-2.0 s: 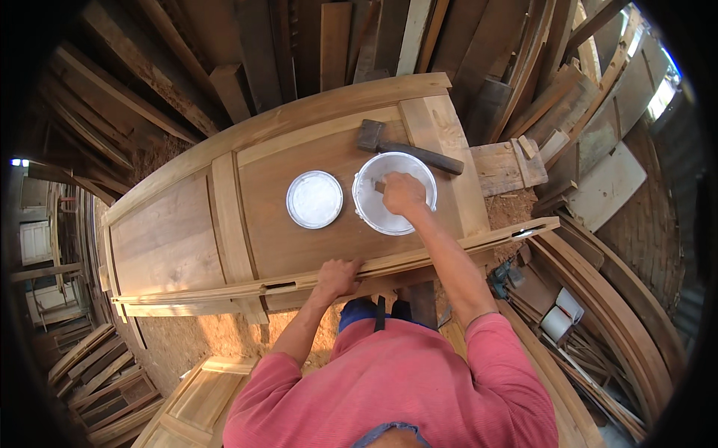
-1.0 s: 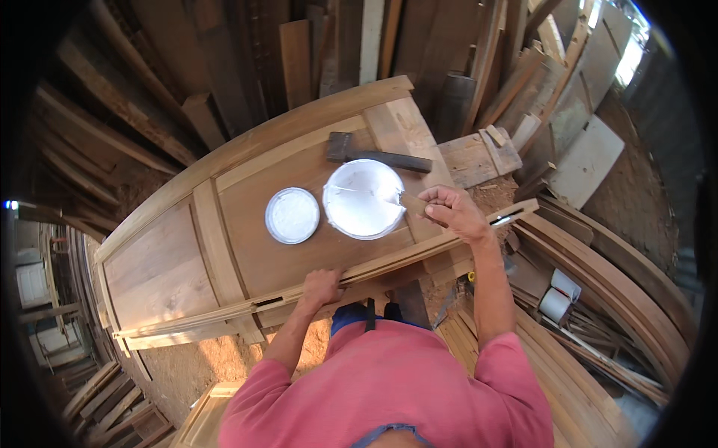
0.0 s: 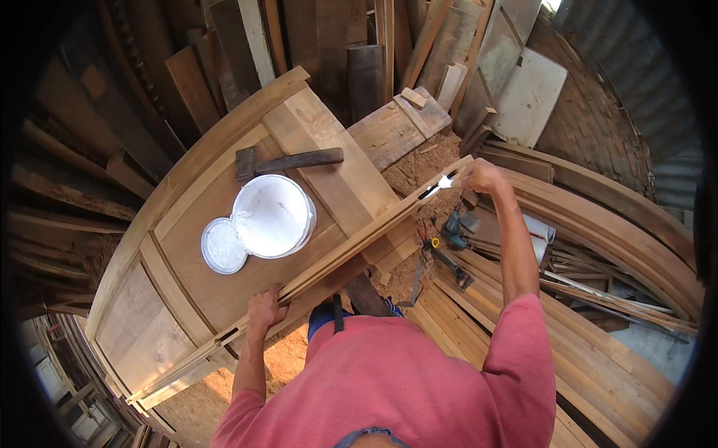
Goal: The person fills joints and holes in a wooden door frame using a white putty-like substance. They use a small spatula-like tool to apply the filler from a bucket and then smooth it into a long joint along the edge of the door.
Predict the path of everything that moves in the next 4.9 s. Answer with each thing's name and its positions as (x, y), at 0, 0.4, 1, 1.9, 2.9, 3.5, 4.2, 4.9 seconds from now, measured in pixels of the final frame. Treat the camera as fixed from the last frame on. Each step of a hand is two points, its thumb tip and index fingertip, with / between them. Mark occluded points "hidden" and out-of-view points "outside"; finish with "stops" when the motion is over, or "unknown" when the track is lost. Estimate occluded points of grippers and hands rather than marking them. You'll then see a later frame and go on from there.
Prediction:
small wooden spatula: (452, 181) (446, 181) (439, 187) (441, 186) (436, 197) (457, 194) (468, 185) (455, 202)
right hand: (467, 183)/(468, 185) (461, 177)/(461, 171) (451, 179)/(452, 176) (449, 177)/(452, 176) (450, 190)/(450, 186) (465, 205)/(466, 198) (473, 201)/(466, 195) (464, 212)/(456, 207)

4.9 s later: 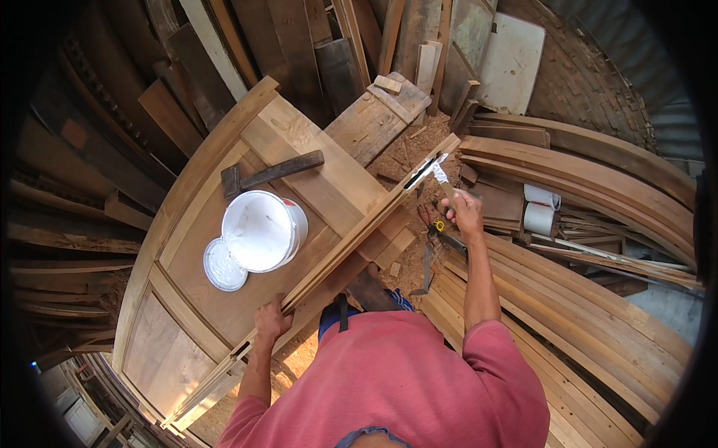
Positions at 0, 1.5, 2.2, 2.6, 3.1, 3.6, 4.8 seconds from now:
small wooden spatula: (445, 185) (423, 198) (262, 230) (261, 230) (256, 227) (350, 190) (421, 176)
long grooved wooden door stile: (314, 278) (316, 276) (307, 286) (303, 291) (302, 289) (314, 280) (315, 281)
right hand: (455, 194)/(447, 190) (436, 208)/(437, 193) (281, 233)/(276, 226) (270, 233)/(268, 227) (274, 230)/(266, 218) (374, 202)/(368, 188) (443, 172)/(440, 168)

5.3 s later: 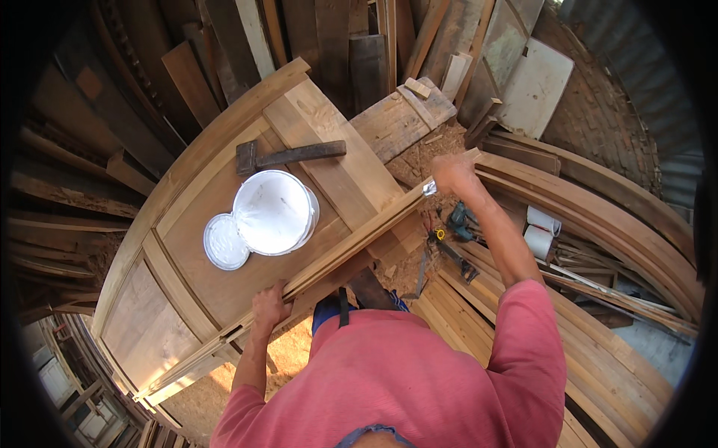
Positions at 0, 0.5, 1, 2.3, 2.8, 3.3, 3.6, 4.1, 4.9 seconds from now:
small wooden spatula: (431, 186) (443, 179) (458, 169) (443, 179) (441, 179) (466, 178) (458, 182) (462, 183) (443, 199)
right hand: (448, 184)/(445, 178) (461, 172)/(460, 167) (462, 173)/(463, 167) (451, 172)/(453, 171) (465, 171)/(465, 168) (472, 193)/(474, 185) (467, 195)/(469, 184) (475, 192)/(468, 190) (453, 210)/(447, 213)

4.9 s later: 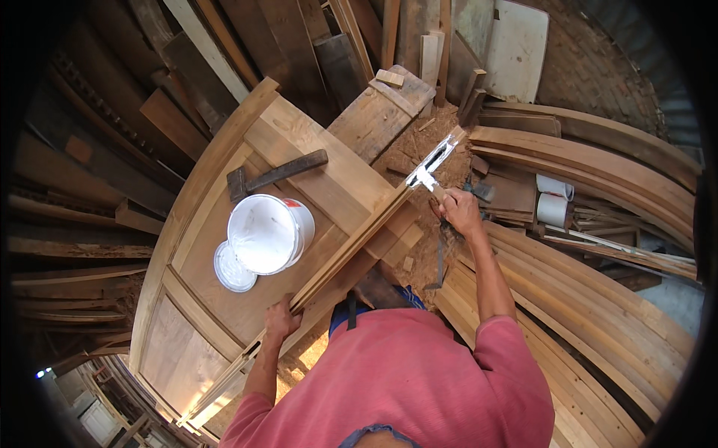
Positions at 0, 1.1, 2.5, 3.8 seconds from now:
small wooden spatula: (434, 187) (433, 187) (438, 164) (459, 161)
right hand: (446, 196)/(442, 200) (446, 195)/(443, 202) (451, 169)/(452, 165) (467, 171)/(468, 165)

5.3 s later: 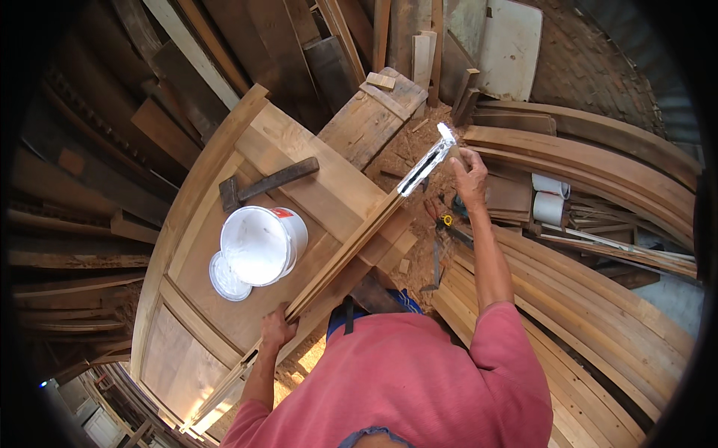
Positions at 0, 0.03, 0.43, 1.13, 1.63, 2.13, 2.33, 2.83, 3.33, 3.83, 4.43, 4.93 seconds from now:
small wooden spatula: (452, 144) (449, 145) (441, 179) (457, 162) (446, 167) (431, 169) (415, 178) (415, 180) (421, 183) (428, 163) (424, 171) (443, 152)
right hand: (452, 160)/(458, 152) (449, 161)/(455, 153) (447, 193)/(453, 185) (463, 171)/(455, 175) (458, 176)/(456, 185) (444, 175)/(446, 168) (430, 174)/(433, 171) (427, 171)/(428, 169) (431, 172)/(436, 173) (440, 150)/(443, 148) (438, 165)/(438, 162) (452, 145)/(456, 143)

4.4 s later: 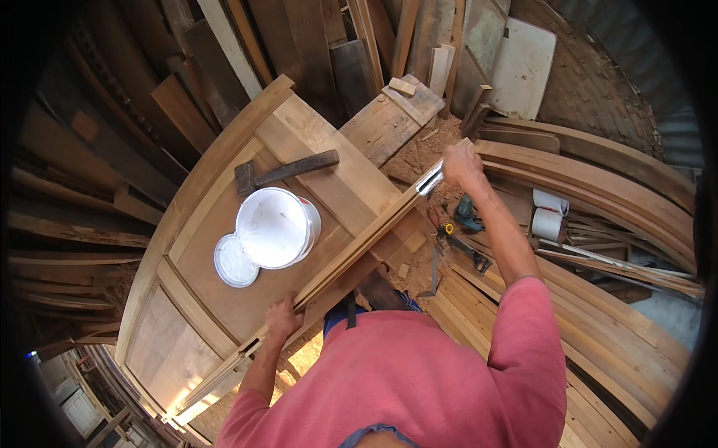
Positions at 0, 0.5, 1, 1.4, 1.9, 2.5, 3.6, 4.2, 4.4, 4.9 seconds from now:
small wooden spatula: (439, 174) (457, 158) (445, 190) (329, 215) (277, 212) (277, 209) (297, 219) (313, 224) (311, 231) (312, 297)
long grooved wooden door stile: (324, 277) (324, 275) (324, 275) (317, 281) (305, 294) (309, 294) (325, 271) (305, 295) (300, 295) (296, 301)
left hand: (302, 311)/(295, 294) (302, 310)/(294, 294) (302, 308)/(294, 292) (306, 305)/(297, 290) (277, 336)/(268, 318) (273, 333)/(268, 323) (255, 344)/(249, 335) (264, 338)/(259, 330) stops
right hand: (453, 169)/(452, 167) (467, 152)/(470, 151) (458, 198)/(462, 191) (348, 227)/(349, 208) (292, 215)/(288, 208) (283, 216)/(285, 206) (310, 223)/(308, 215) (321, 232)/(319, 220) (324, 244)/(322, 231) (330, 299)/(327, 291)

